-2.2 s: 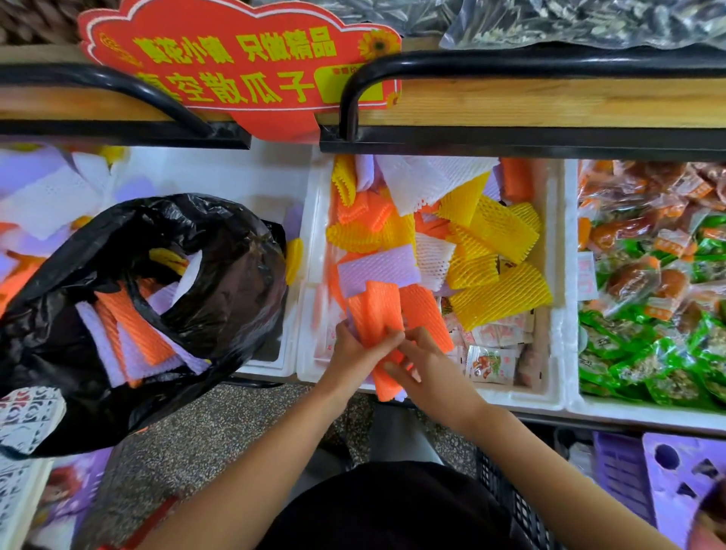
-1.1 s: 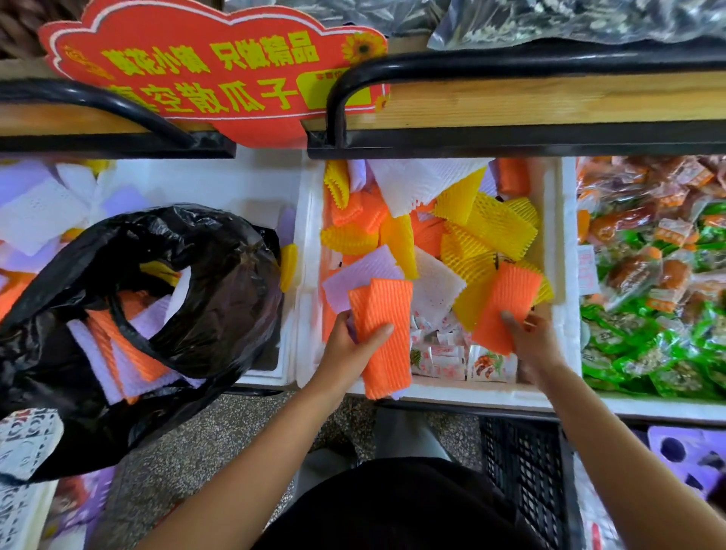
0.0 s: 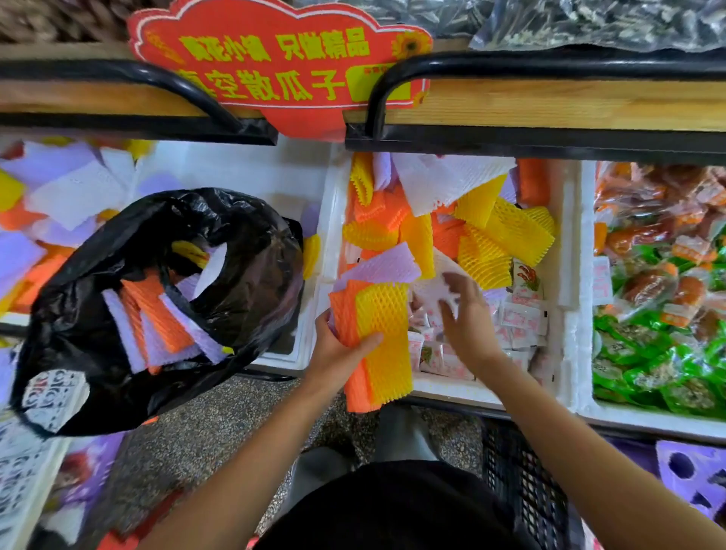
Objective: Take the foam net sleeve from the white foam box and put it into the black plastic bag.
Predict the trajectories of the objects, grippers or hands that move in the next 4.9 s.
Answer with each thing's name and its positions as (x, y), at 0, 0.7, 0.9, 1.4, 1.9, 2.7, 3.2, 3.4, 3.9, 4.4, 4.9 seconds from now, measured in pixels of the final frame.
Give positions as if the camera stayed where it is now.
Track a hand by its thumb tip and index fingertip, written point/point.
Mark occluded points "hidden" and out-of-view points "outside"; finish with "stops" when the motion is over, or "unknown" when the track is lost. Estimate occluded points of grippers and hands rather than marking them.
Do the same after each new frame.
black plastic bag: (165, 301) (165, 301) (165, 301) (165, 301) (165, 301) (165, 301) (165, 301) (165, 301) (220, 297) (220, 285) (173, 307)
bunch of orange and purple foam sleeves: (355, 346) (341, 346) (340, 347) (319, 363) (316, 382) outside outside outside (110, 293) (202, 266) (50, 338)
orange foam net sleeve: (363, 346) (350, 346) (348, 347) (328, 363) (325, 381) outside outside outside (148, 296) (222, 272) (178, 327)
wide yellow foam net sleeve: (386, 340) (371, 340) (371, 340) (349, 354) (349, 376) outside outside outside (148, 338) (220, 303) (215, 332)
white foam net sleeve: (440, 286) (476, 316) (434, 298) (390, 318) (384, 329) outside (112, 326) (78, 348) hidden hidden hidden
purple foam net sleeve: (380, 268) (380, 268) (380, 268) (367, 291) (389, 274) outside (159, 258) (149, 268) (162, 266) (176, 265) (187, 264)
left hand: (380, 336)/(348, 309) (366, 335)/(336, 312) (365, 334)/(337, 311) (341, 349)/(312, 328) (344, 370)/(319, 343) outside outside outside (168, 324)/(118, 253) (222, 287)/(207, 237) (212, 264)/(221, 244)
right hand: (443, 298)/(443, 276) (501, 325)/(500, 319) (453, 298)/(450, 284) (407, 314)/(405, 285) (402, 324)/(424, 293) (44, 443)/(29, 414) (204, 266)/(217, 238) (177, 325)/(191, 281) (216, 264)/(233, 252) (199, 207)/(218, 200) (340, 266)/(346, 245)

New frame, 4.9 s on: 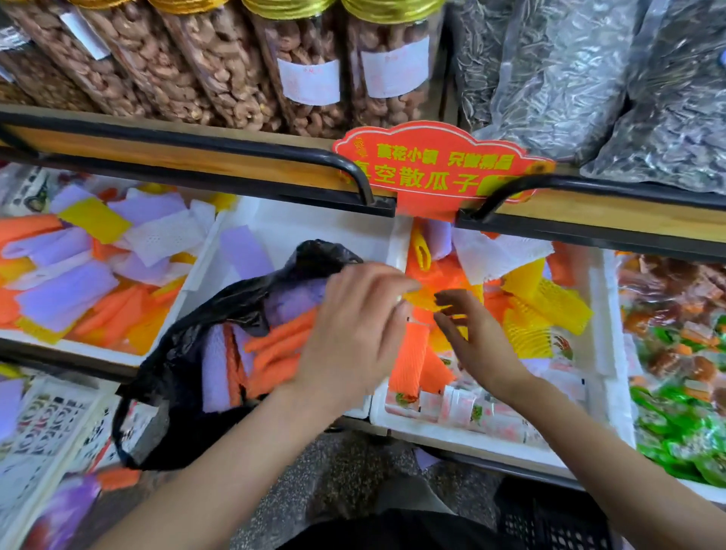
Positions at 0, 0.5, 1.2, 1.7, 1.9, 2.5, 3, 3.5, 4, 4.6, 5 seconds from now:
wide yellow foam net sleeve: (322, 367) (319, 397) stops
orange foam net sleeve: (408, 357) (408, 357) (413, 348) (460, 362) (464, 350) (448, 339) (454, 344) (440, 340) (447, 344) (421, 343) (415, 347)
short yellow foam net sleeve: (529, 335) (529, 335) (523, 348) (495, 364) (487, 383) (464, 375) (459, 372) (443, 368) (461, 367) (430, 369) (424, 371)
yellow foam net sleeve: hidden hidden (592, 298) (592, 298) (592, 298) (600, 352) (556, 369) (531, 360) (547, 356) (509, 365) (498, 370)
yellow foam net sleeve: (559, 305) (559, 305) (559, 305) (559, 305) (559, 305) (559, 305) (559, 305) (531, 319) (515, 372) (472, 376) (466, 380)
purple foam net sleeve: hidden hidden hidden (584, 338) (584, 338) (584, 338) (584, 338) (584, 338) (584, 338) (542, 362) (575, 393)
left hand: (415, 299)/(423, 285) (420, 367)/(416, 339) (427, 369)/(398, 337) (462, 360)/(462, 357) (498, 359)/(469, 354) (459, 356)/(444, 344) (483, 377)/(459, 354) (466, 371)/(441, 351) (488, 362)/(456, 351) (462, 376)/(424, 351) (456, 379)/(420, 357)
right hand: (444, 317)/(445, 300) (511, 346)/(541, 315) (528, 355)/(526, 343) (498, 382)/(500, 368) (497, 387)/(498, 359) (529, 356)/(531, 355) (517, 347)/(524, 332) (538, 328)/(545, 317) (511, 389)/(510, 372) (511, 380)/(519, 354) (535, 403)/(520, 380)

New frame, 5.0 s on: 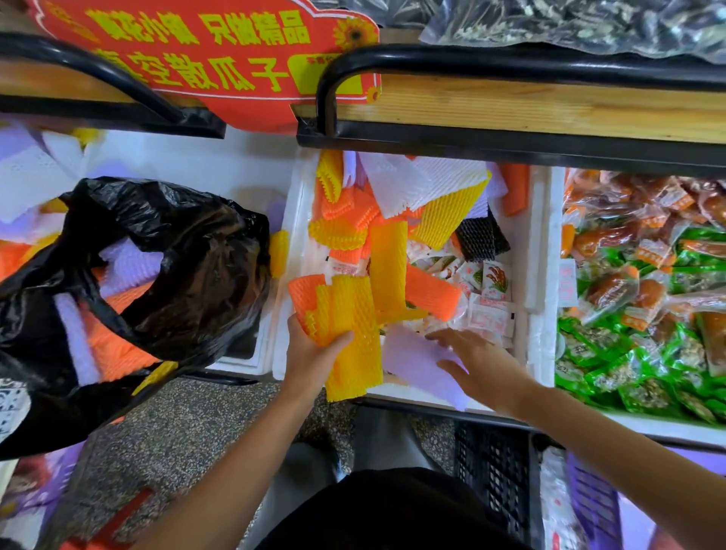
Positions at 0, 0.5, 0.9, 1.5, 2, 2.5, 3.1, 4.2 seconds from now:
black plastic bag: (130, 301) (130, 301) (130, 301) (130, 301) (130, 301) (248, 287) (175, 272) (120, 304)
orange foam net sleeve: (306, 297) (278, 307) (316, 307) outside outside (76, 391) (45, 295) (39, 333)
short yellow foam net sleeve: (318, 323) (291, 334) (327, 335) outside hidden hidden hidden hidden
yellow foam net sleeve: (338, 340) (309, 352) (343, 365) outside outside (50, 381) (52, 284) (76, 317)
yellow foam net sleeve: (357, 332) (332, 341) (372, 347) outside outside (95, 354) hidden (75, 279)
purple foam net sleeve: (424, 365) (410, 316) (428, 335) hidden outside hidden hidden hidden
orange foam net sleeve: (432, 293) (421, 285) (468, 279) outside outside (78, 324) (81, 243) (81, 260)
yellow foam net sleeve: hidden (384, 342) (384, 342) (384, 342) (384, 342) (384, 342) (384, 342) (419, 321)
orange foam net sleeve: hidden hidden hidden hidden (262, 351) (262, 351) (262, 351) (294, 308)
left hand: (351, 330)/(317, 307) (324, 338)/(287, 318) (361, 340)/(328, 310) outside outside (41, 353)/(46, 330) outside (336, 325)/(350, 305)
right hand: (437, 351)/(427, 326) (427, 308)/(440, 283) (450, 322)/(472, 297) outside outside/(48, 292) (132, 397)/(97, 321) (96, 312)/(88, 265) (412, 334)/(440, 309)

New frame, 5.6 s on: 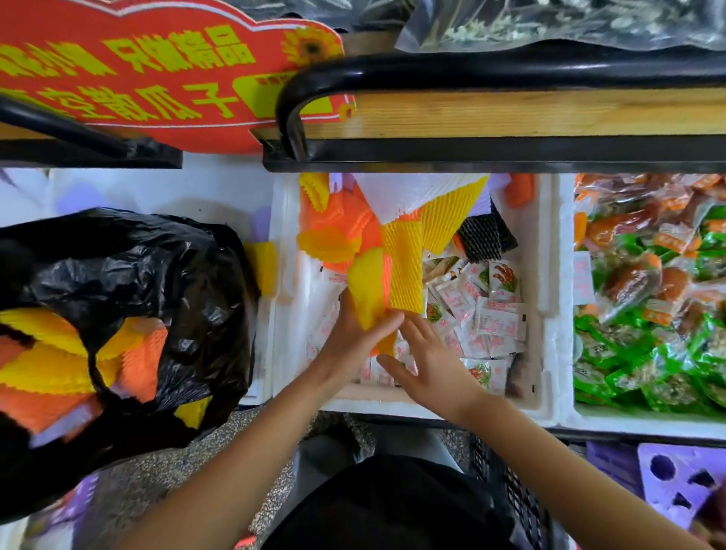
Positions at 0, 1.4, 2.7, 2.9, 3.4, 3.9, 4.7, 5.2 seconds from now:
black plastic bag: (113, 340) (113, 340) (113, 340) (113, 340) (113, 340) (113, 340) (113, 340) (150, 324)
long yellow foam net sleeve: (404, 266) (358, 323) (359, 325) (348, 330) (308, 323) (43, 404) (41, 367) (1, 384)
yellow foam net sleeve: (366, 286) (324, 331) (340, 324) (324, 330) (276, 332) outside (1, 371) outside
orange foam net sleeve: (386, 289) (359, 384) hidden hidden (300, 292) outside (3, 353) outside
large white foam net sleeve: (411, 193) (411, 193) (446, 317) (439, 318) (385, 312) (124, 373) (77, 368) (3, 346)
left hand: (393, 304)/(378, 275) (362, 331)/(343, 307) (393, 340)/(374, 325) (377, 350)/(360, 331) (341, 348)/(310, 308) (52, 464)/(59, 373) (45, 384)/(1, 333) (37, 396)/outside
right hand: (378, 351)/(374, 322) (426, 257)/(437, 237) (439, 321)/(424, 332) (455, 312)/(447, 316) (380, 336)/(397, 354) (94, 420)/(115, 463) (102, 414)/(110, 350) (120, 335)/(141, 327)

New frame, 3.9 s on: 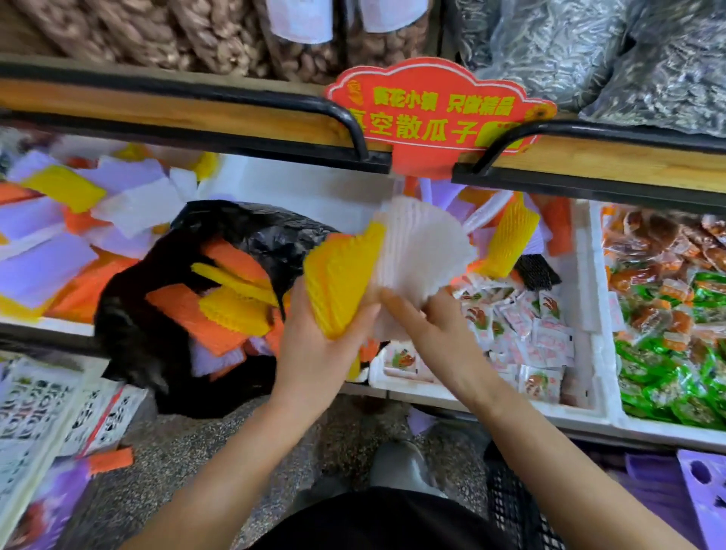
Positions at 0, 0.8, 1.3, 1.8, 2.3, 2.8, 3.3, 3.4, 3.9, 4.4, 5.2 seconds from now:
black plastic bag: (216, 306) (216, 306) (245, 310) (226, 308) (239, 313) (176, 332) stops
long yellow foam net sleeve: (344, 278) (241, 297) (271, 280) (314, 296) (344, 335) (316, 362) stops
yellow foam net sleeve: (321, 284) (233, 289) (270, 283) hidden hidden hidden hidden hidden hidden hidden hidden
orange foam net sleeve: (338, 244) (218, 281) (256, 263) (307, 328) (321, 311) (298, 345) stops
large white foam net sleeve: (417, 255) (265, 303) (273, 257) (284, 274) (278, 301) stops
small yellow foam net sleeve: (419, 260) (419, 260) (419, 260) (419, 260) (419, 260) (419, 260) (419, 261) (421, 261) (472, 279) (476, 327) (433, 341)
black foam net sleeve: (537, 272) (537, 272) (537, 272) (537, 272) (537, 272) (537, 272) (537, 272) (529, 271) (544, 296) (509, 305) (458, 333)
left hand: (373, 300)/(345, 265) (244, 310)/(221, 267) (280, 299)/(271, 258) (305, 306)/(298, 279) (332, 335)/(331, 313) (478, 285)/(486, 269) (436, 280)/(424, 248) (435, 274)/(423, 248) (468, 269)/(453, 274) (467, 306)/(455, 311) (463, 341)/(444, 331)
right hand: (379, 290)/(393, 316) (279, 342)/(292, 294) (343, 266)/(349, 267) (352, 234)/(356, 242) (358, 276)/(353, 262) (523, 305)/(521, 287) (530, 280)/(548, 265) (527, 280)/(548, 268) (545, 319)/(554, 309) (528, 342)/(522, 329) (517, 315)/(520, 294)

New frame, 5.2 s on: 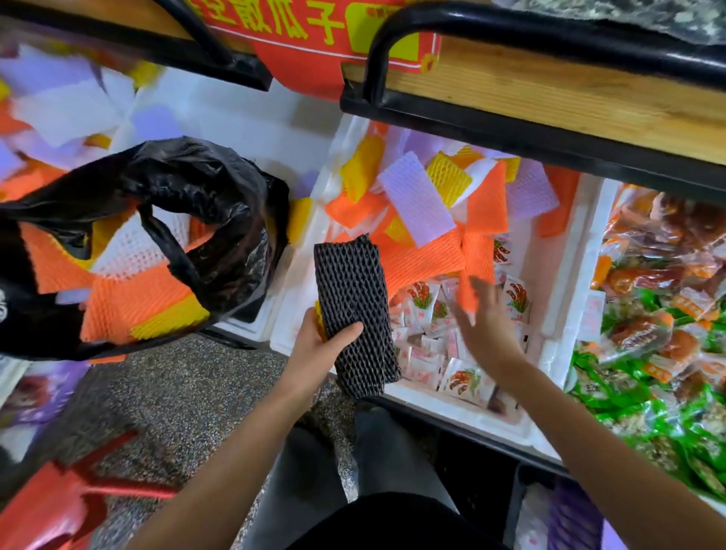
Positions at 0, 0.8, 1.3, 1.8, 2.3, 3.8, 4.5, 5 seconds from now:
small yellow foam net sleeve: (320, 318) (312, 326) (294, 333) (273, 341) (253, 349) (187, 500) (288, 416) (295, 400)
black foam net sleeve: (355, 314) (345, 329) (304, 303) (281, 321) (280, 321) (202, 466) (300, 397) (304, 386)
orange foam net sleeve: (476, 270) (405, 345) (331, 356) (301, 382) (302, 378) (221, 516) (305, 432) (308, 413)
orange foam net sleeve: (420, 259) (420, 259) (420, 259) (369, 275) (343, 277) (228, 518) (318, 432) (320, 415)
left hand: (360, 324)/(343, 307) (352, 325)/(341, 324) (335, 341)/(307, 325) (304, 363)/(274, 343) (302, 361)/(273, 344) (245, 505)/(213, 485) (315, 426)/(296, 412) (316, 410)/(300, 398)
right hand: (451, 302)/(468, 277) (410, 360)/(418, 334) (386, 316)/(387, 296) (382, 298)/(397, 281) (341, 298)/(356, 287) outside/(236, 495) (378, 410)/(379, 390) (378, 398)/(375, 381)

